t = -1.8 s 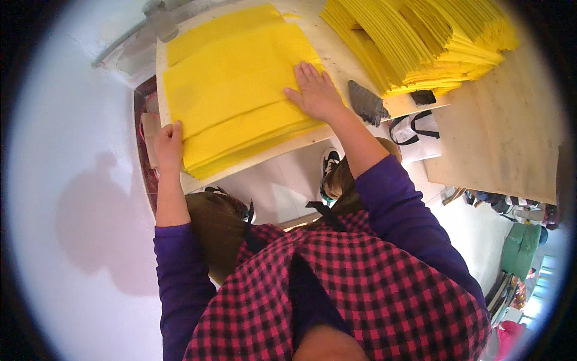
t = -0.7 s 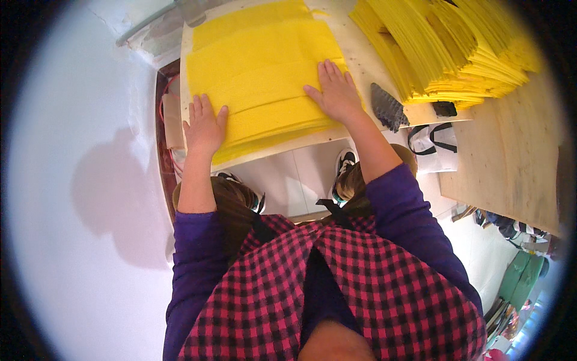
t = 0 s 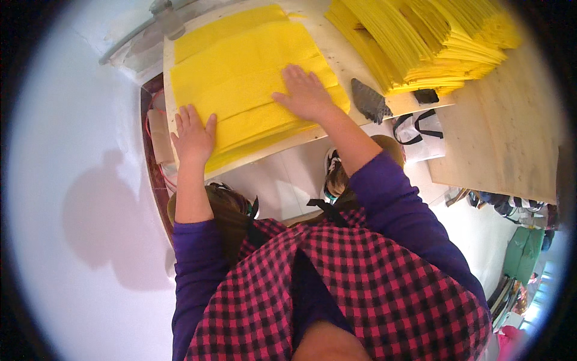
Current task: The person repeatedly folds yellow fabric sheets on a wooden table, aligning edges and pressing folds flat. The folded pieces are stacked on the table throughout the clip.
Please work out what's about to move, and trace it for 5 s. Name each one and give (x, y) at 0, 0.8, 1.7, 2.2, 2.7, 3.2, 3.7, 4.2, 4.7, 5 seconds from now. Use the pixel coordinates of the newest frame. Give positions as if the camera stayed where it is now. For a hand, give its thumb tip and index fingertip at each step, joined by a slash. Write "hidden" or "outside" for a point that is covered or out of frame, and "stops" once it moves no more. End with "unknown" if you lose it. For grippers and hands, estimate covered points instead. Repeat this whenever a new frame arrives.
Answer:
left hand: (212, 117)/(187, 106) (250, 100)/(235, 81) unknown
right hand: (272, 95)/(286, 68) (289, 91)/(305, 66) (328, 65)/(320, 73) (319, 64)/(318, 67) (324, 69)/(322, 71) (325, 59)/(323, 65) (309, 46)/(310, 48) (311, 42)/(314, 44) (310, 38)/(317, 40) (312, 37)/(314, 38)

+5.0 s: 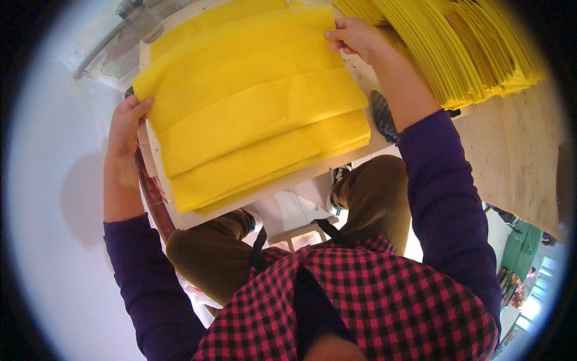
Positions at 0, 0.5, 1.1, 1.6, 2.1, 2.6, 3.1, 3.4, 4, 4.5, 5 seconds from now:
folded yellow fabric sheet: (245, 83) (244, 83) (246, 84) (251, 87) (254, 87) (253, 85) (257, 87) (254, 85) (242, 87) (247, 86) (240, 89)
left hand: (149, 98)/(155, 94) (147, 97)/(149, 94) (150, 112)/(153, 101) (158, 125)/(159, 120) (152, 100)/(156, 86) (254, 86)/(243, 65) (255, 92)/(245, 71) unknown
right hand: (322, 33)/(324, 34) (325, 31)/(323, 31) (330, 41)/(323, 34) (333, 58)/(332, 57) (336, 57)/(333, 60) (335, 60)/(331, 61) (287, 40)/(285, 29) (238, 85)/(261, 57) unknown

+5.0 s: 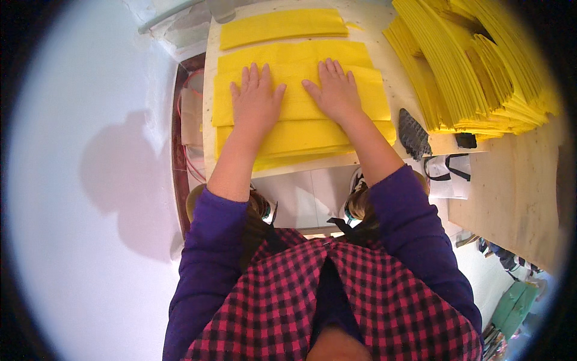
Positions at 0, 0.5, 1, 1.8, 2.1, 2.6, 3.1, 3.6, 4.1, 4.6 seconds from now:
folded yellow fabric sheet: (296, 81) (297, 81) (297, 80) (303, 78) (302, 79) (303, 82) (306, 79) (304, 81) (304, 87) (275, 6)
left hand: (281, 87)/(263, 66) (275, 87)/(255, 70) (254, 82)/(236, 69) (306, 80)/(286, 61) (263, 82)/(240, 68) (265, 84)/(239, 69) (255, 79)/(239, 67) (231, 80)/(231, 68) (219, 79)/(218, 72) (182, 17)/(184, 12)

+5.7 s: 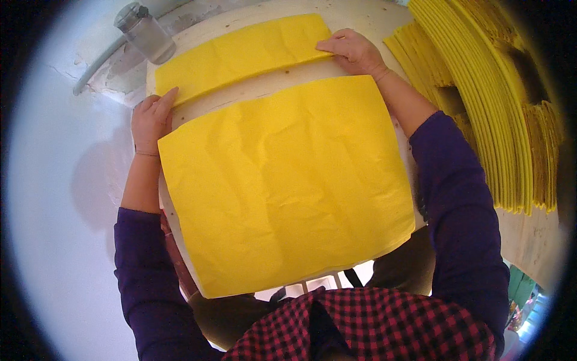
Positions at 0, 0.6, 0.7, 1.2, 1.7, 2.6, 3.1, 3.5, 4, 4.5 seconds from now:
folded yellow fabric sheet: (243, 52) (221, 7) (233, 21) (242, 50) (245, 52) (253, 63) stops
left hand: (169, 105)/(176, 90) (126, 59)/(137, 45) (137, 76)/(150, 64) (165, 109)/(175, 93) (164, 111)/(175, 91) (161, 160)/(164, 130) (255, 146)/(236, 115) (247, 146)/(225, 115) (241, 138)/(223, 109) (238, 136)/(220, 107)
right hand: (335, 50)/(317, 44) outside (342, 21)/(327, 8) (336, 51)/(320, 43) (339, 53)/(324, 45) (374, 72)/(357, 55) (305, 135)/(321, 93) (335, 129)/(359, 92) (409, 182)/(408, 156) (411, 187)/(412, 167)

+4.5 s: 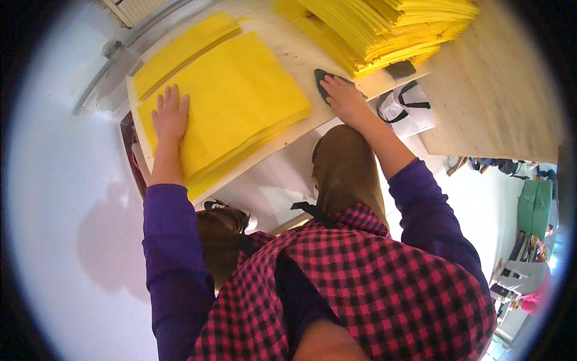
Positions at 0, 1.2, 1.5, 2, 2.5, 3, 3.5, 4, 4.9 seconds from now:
flat yellow fabric sheets: (224, 103) (217, 109) (217, 109) (215, 105) (212, 105) (216, 108) (214, 105) (212, 107) (220, 101)
left hand: (186, 99)/(173, 86) (153, 125)/(153, 121) (158, 130)/(159, 126) (154, 131)/(154, 125) (154, 142)/(155, 136) (161, 152)/(161, 146) (156, 150)/(157, 143) (170, 164)/(166, 151) (168, 169)/(164, 155)
right hand: (330, 98)/(323, 82) (254, 65)/(256, 61) (256, 72)/(259, 66) (260, 69)/(263, 67) (269, 80)/(270, 76) (275, 83)/(277, 79) (271, 78)/(271, 76) (273, 90)/(269, 76) (308, 88)/(306, 78)

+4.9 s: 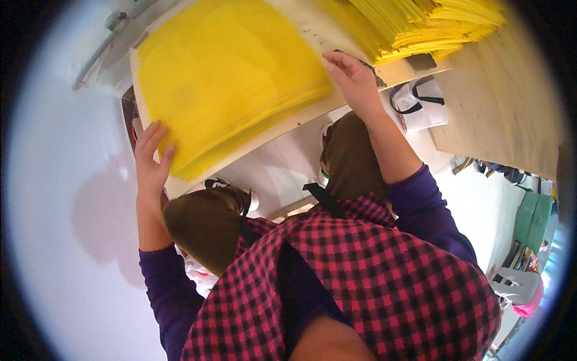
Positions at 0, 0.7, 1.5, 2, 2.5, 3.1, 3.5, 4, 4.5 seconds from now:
left hand: (169, 145)/(165, 129) (127, 115)/(132, 107) (136, 81)/(146, 72) (269, 72)/(271, 49) (270, 83)/(270, 57) (271, 86)/(270, 58) (274, 87)/(271, 58) (278, 91)/(272, 57) (273, 86)/(270, 58)
right hand: (328, 67)/(326, 57) (311, 57)/(310, 46) (315, 62)/(314, 50) (315, 75)/(310, 54) (312, 78)/(306, 59) (310, 75)/(303, 60) (307, 67)/(309, 52) (294, 59)/(307, 43) (288, 54)/(306, 36)

